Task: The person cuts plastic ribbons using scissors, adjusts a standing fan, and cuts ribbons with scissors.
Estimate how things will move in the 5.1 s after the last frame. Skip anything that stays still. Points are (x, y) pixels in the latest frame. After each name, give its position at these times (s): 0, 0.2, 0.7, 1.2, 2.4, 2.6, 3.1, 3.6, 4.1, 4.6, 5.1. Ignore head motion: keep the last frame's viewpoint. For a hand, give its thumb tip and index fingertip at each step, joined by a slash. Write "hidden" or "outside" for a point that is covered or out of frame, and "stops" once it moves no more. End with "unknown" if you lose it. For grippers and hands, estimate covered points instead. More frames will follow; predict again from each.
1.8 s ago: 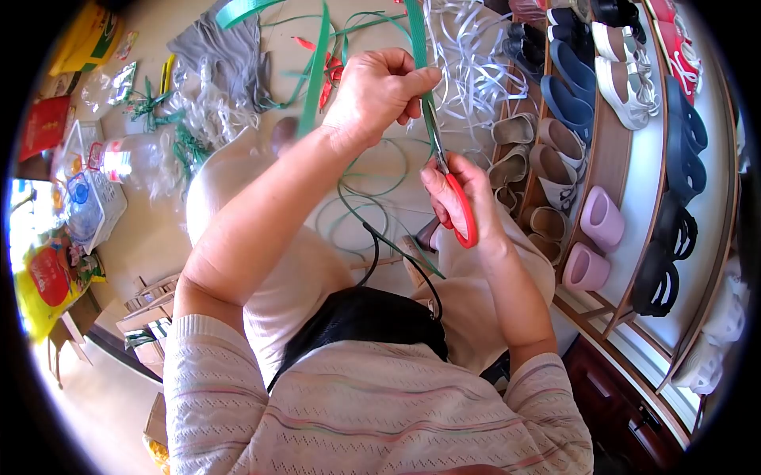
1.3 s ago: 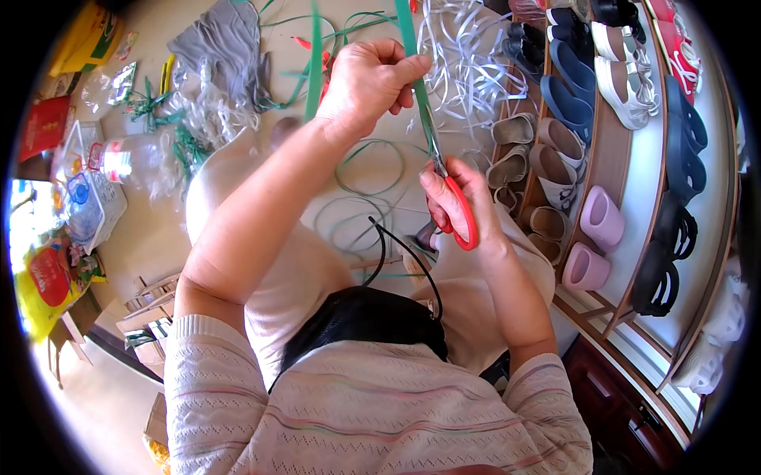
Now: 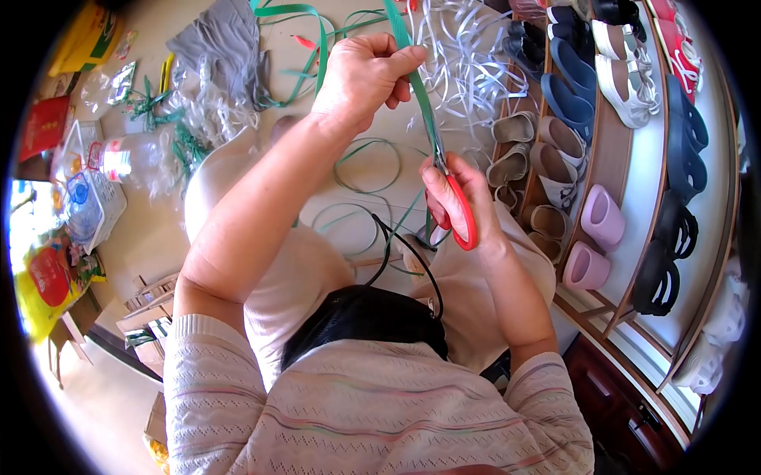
long green plastic ribbon: (421, 95) (421, 94) (433, 103) (428, 100) (425, 94) (424, 93) (417, 86) (429, 98) (433, 106) (424, 92) (431, 102)
left hand: (427, 49)/(411, 68) (427, 49)/(411, 68) (443, 60)/(424, 78) (442, 57)/(424, 75) (433, 51)/(413, 71) (435, 51)/(415, 70) (420, 33)/(404, 56) (442, 48)/(421, 64) (443, 61)/(427, 75) (433, 46)/(415, 62) (444, 63)/(423, 79)
right hand: (423, 170)/(424, 176) (425, 173)/(425, 177) (442, 165)/(426, 167) (431, 166)/(429, 181) (431, 169)/(427, 177) (428, 171)/(426, 179) (427, 172)/(425, 183) (431, 167)/(431, 177) stops

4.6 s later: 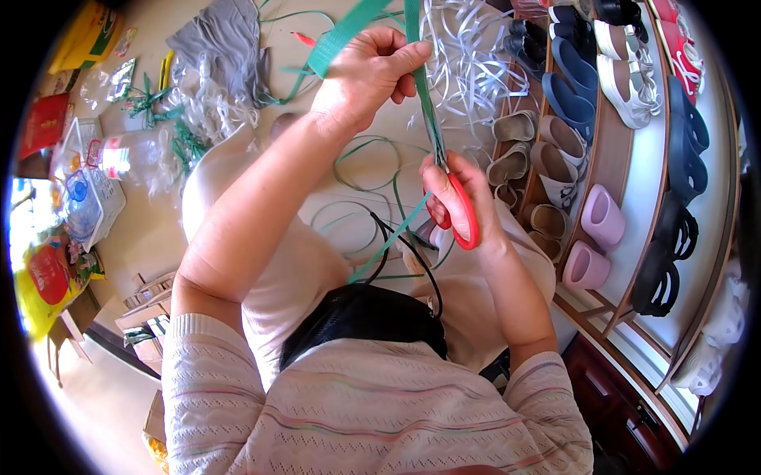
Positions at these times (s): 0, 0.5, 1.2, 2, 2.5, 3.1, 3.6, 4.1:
left hand: (433, 46)/(415, 62) (444, 63)/(423, 79) (438, 57)/(421, 75) (428, 48)/(413, 67) (428, 45)/(413, 64) (418, 39)/(401, 54) (431, 55)/(412, 70) (425, 45)/(409, 62)

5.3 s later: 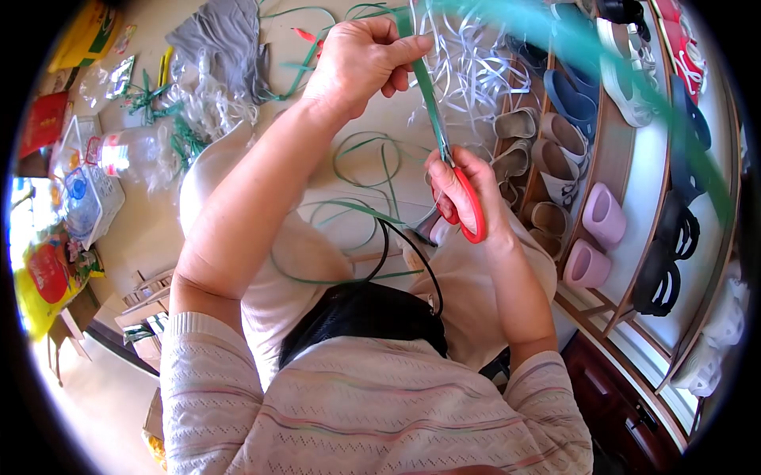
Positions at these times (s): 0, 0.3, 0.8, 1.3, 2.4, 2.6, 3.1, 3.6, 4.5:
left hand: (433, 43)/(409, 62) (432, 45)/(409, 62) (430, 48)/(406, 68) (438, 52)/(417, 72) (434, 48)/(419, 73) (444, 67)/(424, 86) (436, 61)/(419, 79) (428, 46)/(417, 68) (434, 49)/(426, 78)

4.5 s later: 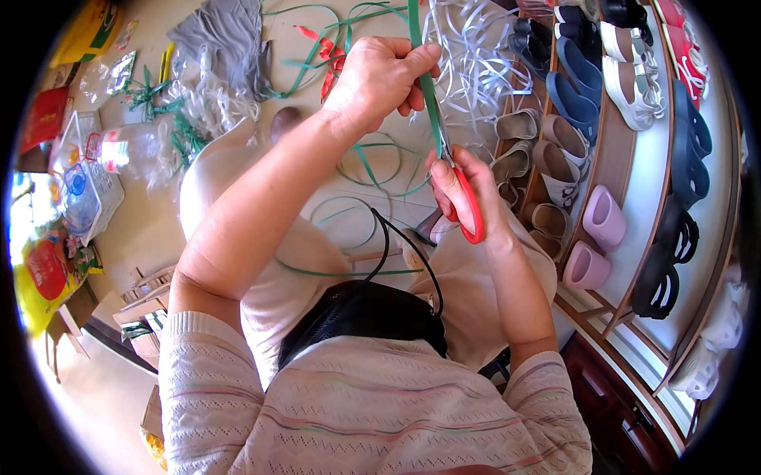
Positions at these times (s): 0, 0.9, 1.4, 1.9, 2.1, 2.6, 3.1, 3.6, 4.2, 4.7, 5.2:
long green plastic ribbon: (428, 95) (426, 95) (429, 97) (431, 97) (430, 94) (428, 90) (426, 87) (427, 87) (435, 100) (441, 105) (442, 107)
left hand: (441, 50)/(431, 79) (432, 48)/(431, 72) (434, 55)/(432, 77) (434, 56)/(434, 74) (431, 55)/(430, 72) (429, 50)/(426, 65) (429, 49)/(422, 61) (431, 49)/(420, 60) (436, 63)/(424, 73) (441, 70)/(430, 79) (441, 74)/(431, 80)

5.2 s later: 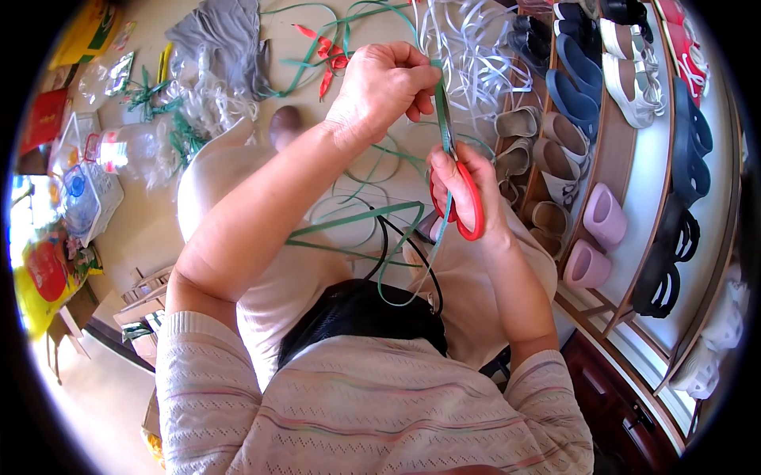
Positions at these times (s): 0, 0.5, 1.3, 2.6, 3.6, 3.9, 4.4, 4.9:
red-handled scissors: (455, 169) (455, 167) (456, 163) (454, 169) (455, 151) (492, 140) (420, 86) (354, 49)
long green plastic ribbon: (441, 104) (444, 109) (449, 117) (463, 140) (453, 143) (458, 147) (371, 155) (346, 159)
left hand: (440, 71)/(430, 77) (442, 75)/(435, 80) (443, 90)/(436, 85) (446, 111)/(442, 106) (441, 113)/(436, 109) (439, 138)/(444, 121) (403, 200)/(404, 187) (348, 155)/(351, 132)
right hand: (436, 153)/(433, 168) (437, 153)/(433, 165) (441, 148)/(438, 165) (443, 143)/(437, 155) (450, 131)/(438, 147) (477, 118)/(475, 122) (401, 76)/(408, 70) (339, 43)/(351, 35)

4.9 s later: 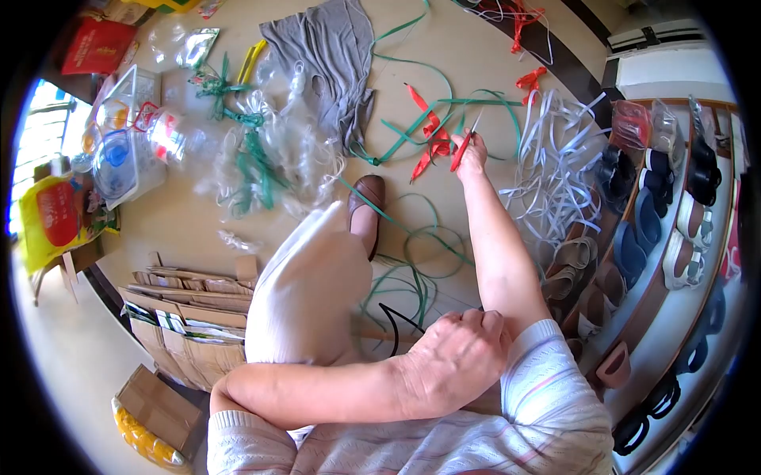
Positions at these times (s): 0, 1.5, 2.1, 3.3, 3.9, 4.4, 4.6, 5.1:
red-handled scissors: (464, 145) hidden (519, 433) (518, 370) (528, 374) (522, 379) (518, 369) (529, 391)
green ribbon bundle with red ties: (438, 133) (521, 206) (499, 211) (500, 230) (502, 240) (511, 256) (509, 245) (523, 255)
left hand: (479, 354)/(488, 333) (529, 269)/(561, 262) (583, 290)/(619, 258) (531, 367)/(528, 364) (538, 369)/(536, 365) (533, 376)/(528, 374) (531, 365)/(529, 363) (545, 389)/(542, 390)

